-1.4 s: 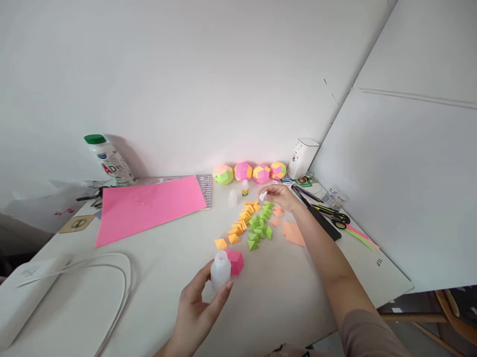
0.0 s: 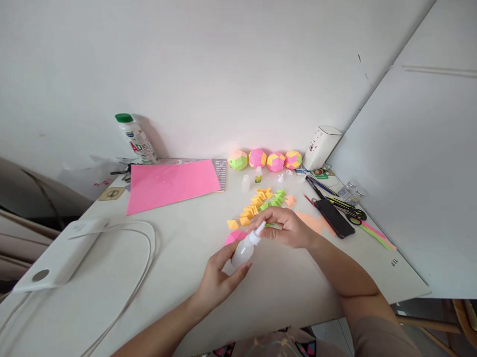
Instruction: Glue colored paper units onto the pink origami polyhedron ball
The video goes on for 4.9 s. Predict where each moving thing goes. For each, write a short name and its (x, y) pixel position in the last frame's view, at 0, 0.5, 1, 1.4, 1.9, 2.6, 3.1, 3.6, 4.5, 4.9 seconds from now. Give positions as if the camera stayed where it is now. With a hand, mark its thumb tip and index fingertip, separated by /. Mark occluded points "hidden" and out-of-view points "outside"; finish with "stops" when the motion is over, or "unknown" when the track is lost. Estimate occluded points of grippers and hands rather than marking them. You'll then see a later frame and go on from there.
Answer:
translucent glue bottle with yellow label: (242, 253) (243, 254) (241, 254) (240, 257) (237, 248) (227, 247) (225, 259) (223, 265) (222, 252) (236, 257)
white pointed nozzle cap: (257, 233) (253, 235) (251, 250) (245, 261) (289, 187) stops
white nozzle cap with tethered tip cover: (280, 178) (280, 178) (280, 178) (280, 178) (280, 178) (270, 185) (246, 254) (240, 259) (242, 247) (244, 244)
left hand: (248, 260)/(247, 245) (248, 262)/(248, 247) (248, 260)/(250, 242) (249, 262)/(250, 245) (244, 252)/(240, 239) (241, 252)/(238, 248) (244, 258)/(240, 238) (241, 259)/(238, 250) (244, 255)/(237, 249) (249, 260)/(247, 251)
right hand: (259, 234)/(258, 228) (255, 234)/(254, 230) (253, 254)/(246, 242) (249, 266)/(242, 261) (288, 187)/(286, 186) (273, 185)/(267, 184) (248, 248)/(236, 253) (242, 257)/(231, 258) (247, 254)/(253, 245) (251, 247)/(259, 241)

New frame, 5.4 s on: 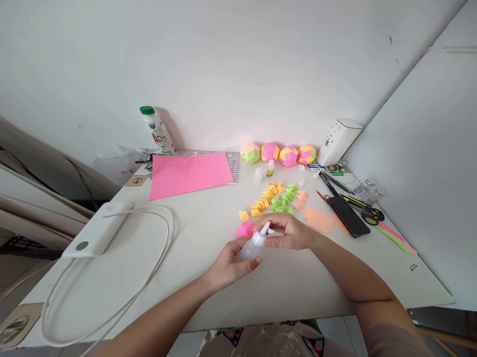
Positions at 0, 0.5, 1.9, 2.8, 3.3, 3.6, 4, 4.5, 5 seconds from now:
translucent glue bottle with yellow label: (250, 250) (249, 245) (251, 244) (254, 255) (249, 274) (248, 263) (254, 266) (252, 260) (252, 252)
white nozzle cap with tethered tip cover: (261, 235) (263, 233) (266, 228) (264, 243) (265, 279) (262, 267) (262, 248) (260, 239) (259, 239)
left hand: (263, 256)/(261, 250) (260, 252)/(253, 241) (245, 239)/(260, 240) (263, 260)/(259, 251) (262, 285)/(273, 265) (259, 262)/(260, 255) (261, 274)/(264, 273) (262, 271)/(263, 272) (261, 256)/(260, 239)
right hand: (263, 246)/(257, 234) (260, 246)/(264, 233) (264, 237)/(266, 226) (262, 251)/(248, 253) (256, 296)/(251, 290) (252, 279)/(246, 273) (263, 252)/(255, 260) (262, 238)/(254, 248) (258, 240)/(250, 247)

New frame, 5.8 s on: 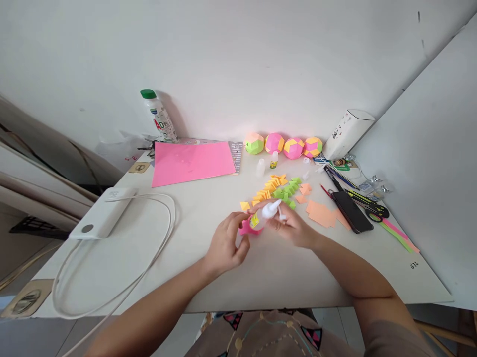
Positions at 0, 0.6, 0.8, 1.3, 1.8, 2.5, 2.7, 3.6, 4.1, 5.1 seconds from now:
translucent glue bottle with yellow label: (259, 219) (292, 194) (286, 198) (288, 199) (276, 215) (278, 213) (278, 213) (288, 204) (294, 199) (284, 208)
white nozzle cap with tethered tip cover: (271, 209) (280, 181) (277, 187) (278, 185) (264, 203) (267, 201) (266, 200) (269, 206) (271, 209) (264, 223)
partly built pink origami ball: (250, 227) (255, 227) (247, 223) (252, 232) (255, 235) (258, 238) (258, 235) (260, 234) (260, 248) (264, 244)
left hand: (244, 235)/(251, 218) (252, 232)/(245, 225) (252, 233)/(246, 230) (243, 234)/(243, 229) (248, 237)/(244, 238) (255, 248)/(257, 233) (255, 245)/(255, 230) (255, 234)/(255, 240) stops
right hand: (266, 220)/(255, 211) (287, 201)/(291, 186) (278, 203)/(281, 194) (284, 212)/(277, 193) (270, 231)/(264, 213) (272, 228)/(267, 211) (271, 226)/(265, 209) unknown

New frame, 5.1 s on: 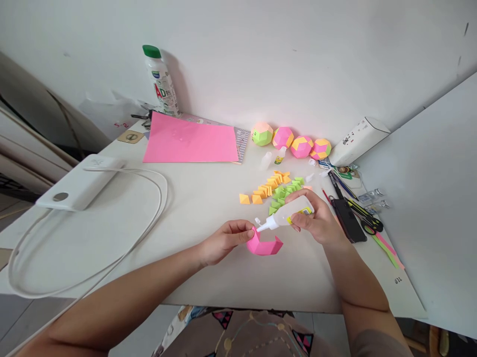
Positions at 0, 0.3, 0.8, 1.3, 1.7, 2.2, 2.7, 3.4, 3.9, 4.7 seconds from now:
white nozzle cap with tethered tip cover: (269, 223) (268, 224) (268, 226) (268, 225) (268, 227) (268, 228) (268, 226) (269, 231) (269, 235) (269, 228)
right hand: (290, 215)/(292, 204) (288, 217)/(292, 207) (289, 205)/(290, 206) (288, 203)/(291, 207) (287, 207)/(293, 208) (288, 208)/(293, 208) (291, 207)/(286, 204) (291, 213)/(287, 206) (290, 216)/(287, 209) (289, 210)/(287, 204)

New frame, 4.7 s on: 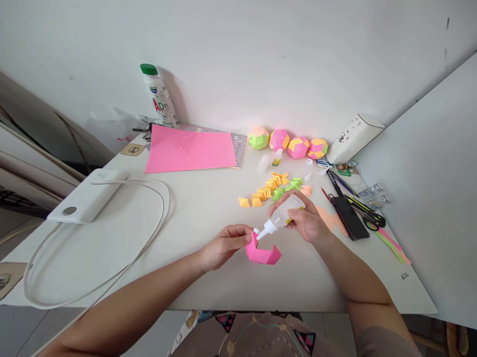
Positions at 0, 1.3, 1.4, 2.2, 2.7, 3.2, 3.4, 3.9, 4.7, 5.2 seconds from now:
translucent glue bottle with yellow label: (285, 212) (297, 207) (295, 208) (294, 213) (298, 217) (299, 219) (300, 220) (294, 211) (280, 207) (276, 206)
white nozzle cap with tethered tip cover: (267, 229) (277, 224) (274, 225) (270, 228) (275, 229) (277, 231) (278, 231) (273, 226) (264, 220) (260, 215)
partly built pink origami ball: (262, 253) (248, 243) (247, 243) (244, 244) (245, 245) (243, 245) (243, 244) (243, 244) (237, 237) (238, 238)
left hand: (255, 236)/(254, 245) (241, 229)/(231, 233) (240, 228)/(229, 232) (240, 226)/(230, 230) (240, 227)/(231, 232) (239, 226)/(230, 232) (239, 226)/(230, 231) (237, 226)/(229, 231) (230, 218)/(223, 225) (231, 219)/(225, 225)
right hand: (285, 210)/(283, 204) (299, 197)/(296, 201) (298, 200)/(294, 203) (298, 212)/(293, 208) (299, 223)/(297, 213) (299, 228)/(300, 215) (298, 231)/(301, 216) (299, 208)/(296, 208) (284, 200)/(278, 202) (281, 200)/(274, 202)

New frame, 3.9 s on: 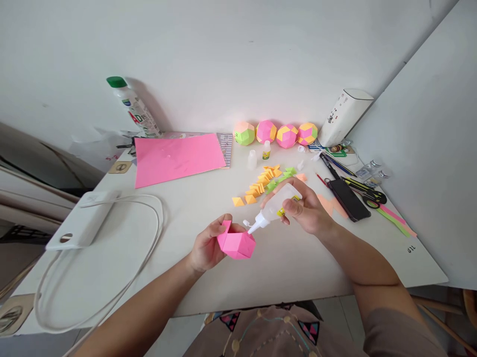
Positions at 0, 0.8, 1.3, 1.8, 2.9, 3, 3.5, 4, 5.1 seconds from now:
translucent glue bottle with yellow label: (281, 203) (270, 200) (266, 200) (269, 201) (286, 198) (293, 205) (300, 206) (295, 203) (295, 203)
white nozzle cap with tethered tip cover: (259, 222) (254, 216) (250, 212) (253, 212) (279, 190) (290, 196) (304, 201) stops
partly built pink origami ball: (236, 243) (231, 237) (231, 238) (227, 235) (254, 252) (258, 253) (257, 238) (255, 250) (249, 236)
green folded paper unit: hidden hidden hidden hidden (268, 207) (268, 207) (268, 207) (268, 207) (257, 220)
left hand: (228, 226)/(221, 233) (220, 219)/(215, 228) (220, 221)/(217, 227) (217, 217)/(213, 226) (251, 246)/(246, 250) (255, 248)/(252, 254) (248, 232)/(250, 243) (253, 237)/(250, 249) (248, 224)/(245, 235)
right hand: (282, 200)/(282, 199) (273, 193)/(266, 196) (269, 194)/(263, 197) (274, 197)/(265, 194) (286, 205)/(288, 191) (291, 209)/(294, 194) (294, 210)/(301, 200) (317, 223)/(312, 218) (260, 219)/(261, 217)

